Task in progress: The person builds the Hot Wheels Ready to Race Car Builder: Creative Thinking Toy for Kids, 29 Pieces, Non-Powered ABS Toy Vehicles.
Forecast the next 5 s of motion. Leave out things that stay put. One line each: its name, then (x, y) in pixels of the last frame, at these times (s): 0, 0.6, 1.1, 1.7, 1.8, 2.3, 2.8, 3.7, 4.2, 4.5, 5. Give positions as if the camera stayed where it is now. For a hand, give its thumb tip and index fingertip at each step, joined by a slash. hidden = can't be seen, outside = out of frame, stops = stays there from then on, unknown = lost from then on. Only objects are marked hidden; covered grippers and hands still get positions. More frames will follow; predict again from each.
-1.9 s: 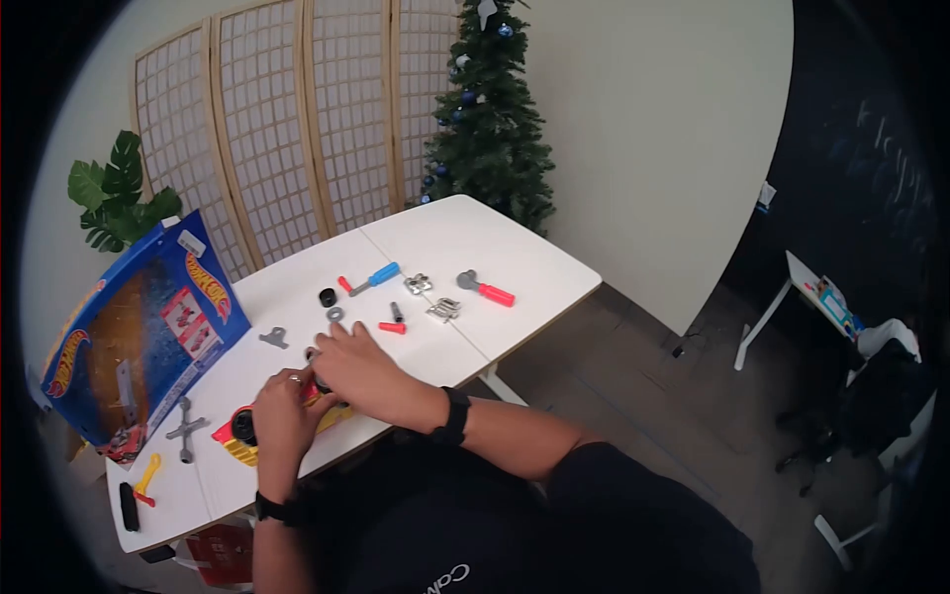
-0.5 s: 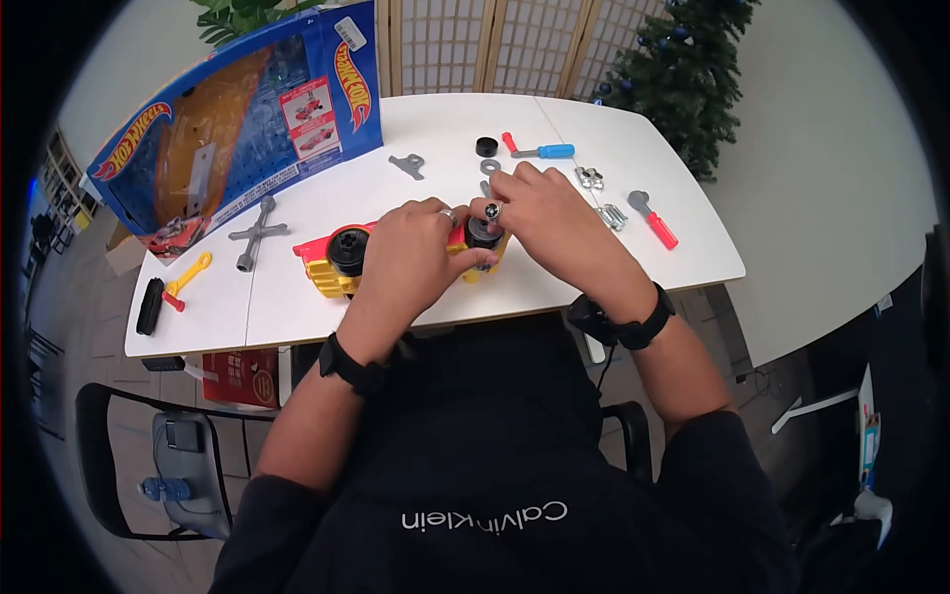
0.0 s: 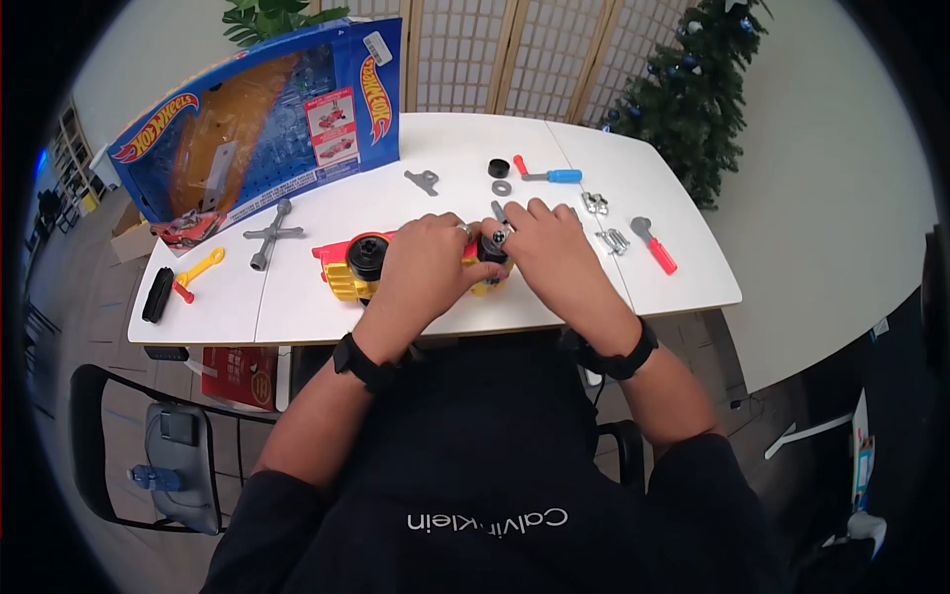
left hand: (501, 270)/(462, 239) (493, 266)/(466, 244) (501, 274)/(475, 235) (505, 275)/(476, 236) (502, 275)/(476, 236) (509, 275)/(475, 237) (504, 272)/(477, 234) stops
right hand: (507, 246)/(502, 232) (503, 258)/(494, 225) (499, 258)/(501, 241) (501, 243)/(495, 236) (499, 244)/(499, 240) (515, 235)/(496, 222) (508, 255)/(508, 244) (500, 234)/(544, 239) (522, 230)/(504, 227) (514, 237)/(508, 231) (515, 243)/(502, 226)

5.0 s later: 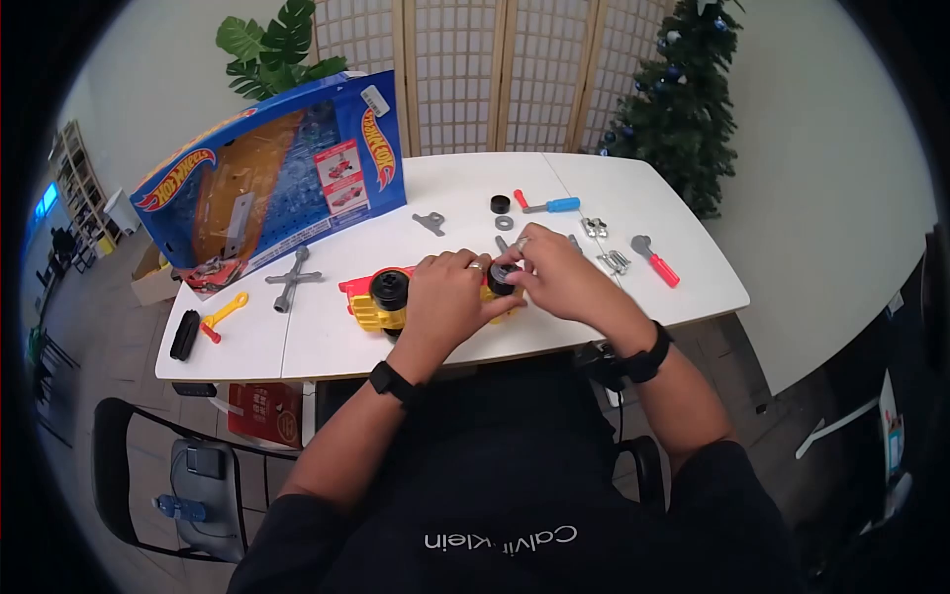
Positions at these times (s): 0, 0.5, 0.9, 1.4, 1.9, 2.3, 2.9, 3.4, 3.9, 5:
red and yellow toy car: (432, 293) (431, 293) (432, 294) (413, 242) (345, 278) (379, 305) (430, 337) stops
gray plastic bolt: (505, 275) (502, 277) (504, 279) (408, 237) hidden hidden hidden hidden hidden hidden
black toy wheel: (499, 203) (499, 203) (499, 203) (499, 203) (498, 203) (416, 181) (417, 267) (426, 270) (425, 268) (419, 273)
gray ring washer: (503, 223) (503, 223) (503, 223) (503, 223) (503, 223) (504, 223) (505, 223) (506, 223) (426, 261) (421, 270)
left hand: (514, 296)/(485, 266) (509, 309)/(484, 264) (497, 314)/(480, 264) (453, 258)/(421, 202) (274, 234)/(309, 210) (332, 247)/(353, 237) (398, 275)/(418, 262) (405, 277)/(427, 275) (398, 273)/(425, 267) (400, 278)/(424, 268)
right hand: (515, 272)/(502, 257) (508, 283)/(493, 264) (583, 251)/(552, 234) (566, 236)/(566, 218) (496, 211)/(496, 196) (423, 200)/(415, 165) (434, 263)/(439, 233) (504, 232)/(497, 218) (427, 277)/(413, 244) (419, 267)/(450, 264)

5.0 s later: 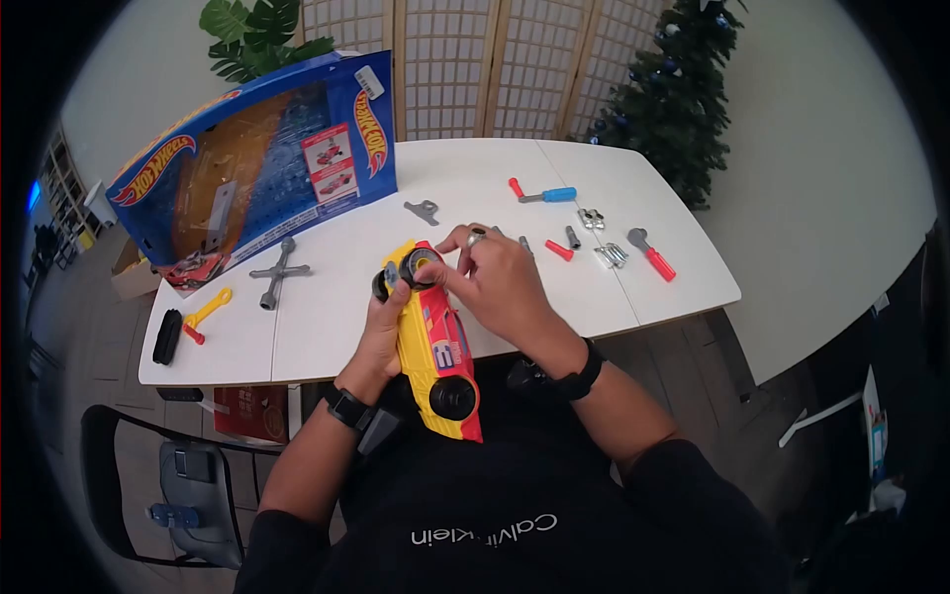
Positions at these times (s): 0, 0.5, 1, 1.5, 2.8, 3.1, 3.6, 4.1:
red and yellow toy car: (433, 342) (431, 339) (431, 341) (431, 344) (431, 347) (432, 347) (425, 339) (439, 281)
black toy wheel: (419, 269) (420, 267) (413, 271) (411, 278) (407, 282) (408, 280) (410, 286) (370, 322)
gray ring washer: (423, 267) (428, 264) (434, 262) (441, 268) hidden hidden (437, 272) (373, 321)
gray plastic bolt: (524, 245) (525, 245) (443, 264) (441, 268) hidden hidden (439, 272) (373, 324)
left hand: (400, 275)/(423, 262) (405, 274)/(425, 271) (408, 273)/(429, 267) (417, 277)/(426, 265) (420, 276)/(424, 269) (418, 277)/(421, 270) (403, 285)/(382, 257) (322, 238)/(370, 222)
right hand: (424, 266)/(456, 262) (523, 259)/(530, 245) (476, 259)/(457, 243) (464, 267)/(480, 258) (428, 272)/(439, 254) (424, 263)/(445, 266) (442, 280)/(451, 268) (490, 318)/(474, 254)

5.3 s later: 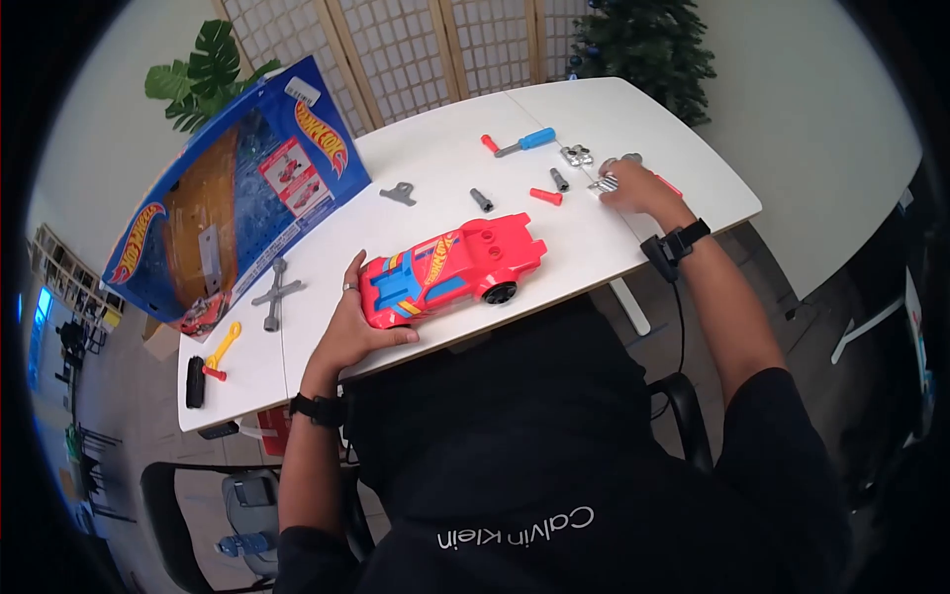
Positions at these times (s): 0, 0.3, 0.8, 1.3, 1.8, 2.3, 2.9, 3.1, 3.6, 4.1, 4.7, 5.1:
red and yellow toy car: (450, 270) (446, 275) (430, 273) (446, 274) (447, 273) (444, 274) (449, 270) (445, 271) (429, 268) (424, 268) (430, 266) (432, 265)
chrome toy engine with ribbed pipes: (604, 183) (442, 221) (393, 291) (395, 283) (393, 287) (392, 285) (394, 283) (388, 285) (359, 282) stops
chrome toy engine with two holes: (576, 154) (576, 154) (576, 154) (576, 153) (575, 151) (542, 141) (471, 247) stops
gray plastic bolt: (481, 199) (481, 199) (481, 199) (481, 199) (481, 199) (481, 199) (481, 199) (481, 199) (479, 194) (461, 230) (467, 230) hidden
left hand: (417, 335)/(366, 248) (407, 337)/(360, 256) (402, 329)/(361, 259) (402, 326)/(378, 255) (412, 323)/(377, 256) (410, 323)/(377, 256) (407, 320)/(377, 254) (411, 319)/(381, 247) (472, 281)/(455, 234) (463, 271)/(442, 243) (462, 272)/(445, 243) (461, 273)/(448, 239)
right hand: (606, 195)/(605, 174) (453, 241)/(437, 201) (402, 310)/(376, 281) (515, 147)/(514, 136) (566, 142)/(566, 135) (549, 153)/(542, 114) (499, 257)/(473, 248) (502, 259)/(479, 244) (489, 199)/(493, 186) (485, 220)/(474, 218) (477, 236)/(491, 222) (467, 238)/(488, 227)

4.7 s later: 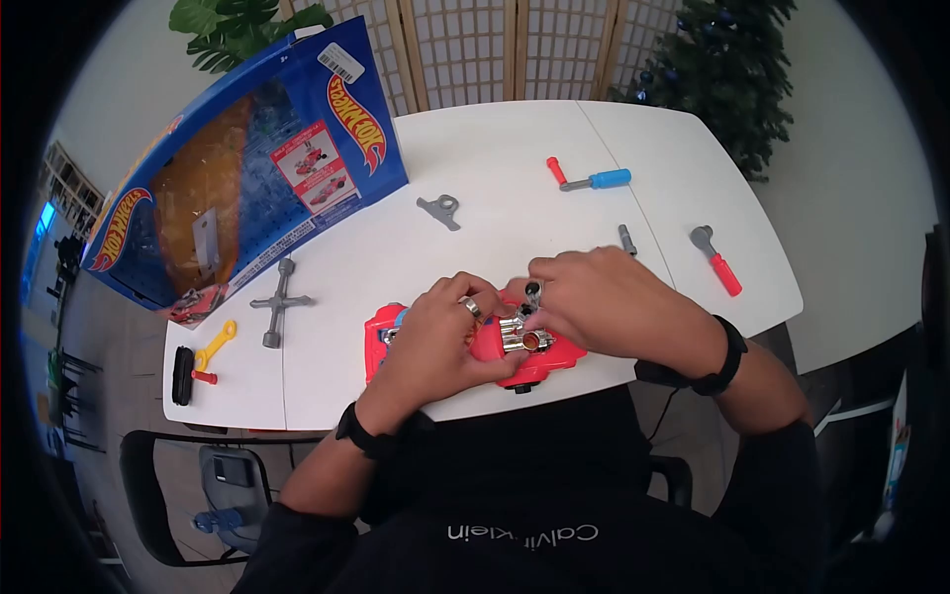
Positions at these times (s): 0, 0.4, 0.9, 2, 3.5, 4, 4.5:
gray plastic bolt: (626, 239) (626, 239) (626, 239) (625, 216) (538, 335) stops
right hand: (539, 323)/(557, 307) (527, 325)/(553, 312) (533, 314)/(541, 301) (602, 218)/(631, 224) (533, 357)/(538, 328) (554, 333)/(564, 320) (533, 359)/(543, 325)

